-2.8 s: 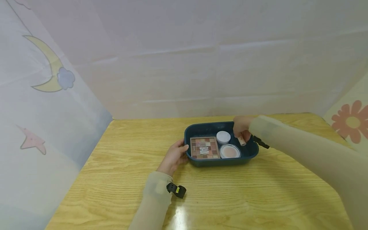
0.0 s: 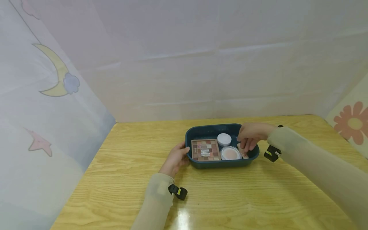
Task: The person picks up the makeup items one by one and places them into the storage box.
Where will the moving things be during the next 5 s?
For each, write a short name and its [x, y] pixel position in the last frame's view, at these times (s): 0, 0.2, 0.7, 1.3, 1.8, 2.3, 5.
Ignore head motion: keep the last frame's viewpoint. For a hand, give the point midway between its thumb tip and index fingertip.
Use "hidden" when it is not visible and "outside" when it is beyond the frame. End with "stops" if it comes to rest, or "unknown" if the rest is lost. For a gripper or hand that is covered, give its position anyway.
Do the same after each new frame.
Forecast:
right hand: [243, 143] [244, 141] [248, 137] [257, 134] [268, 133] [278, 132] unknown

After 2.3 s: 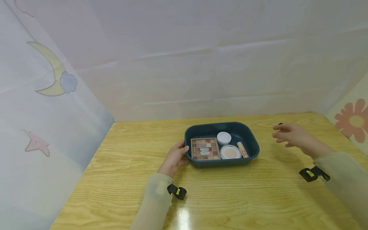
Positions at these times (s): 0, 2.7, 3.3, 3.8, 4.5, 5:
black lipstick tube: [281, 124] hidden hidden hidden [286, 136] [285, 137]

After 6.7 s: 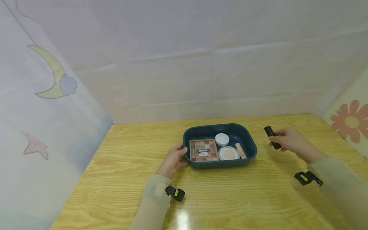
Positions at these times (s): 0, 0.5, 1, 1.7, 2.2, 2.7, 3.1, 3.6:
black lipstick tube: [273, 137] [270, 137] [268, 137] [262, 136] [259, 132] [254, 127] [248, 120] [241, 120]
right hand: [275, 136] [273, 136] [270, 136] [264, 134] [260, 130] [256, 125] [249, 121] [243, 121]

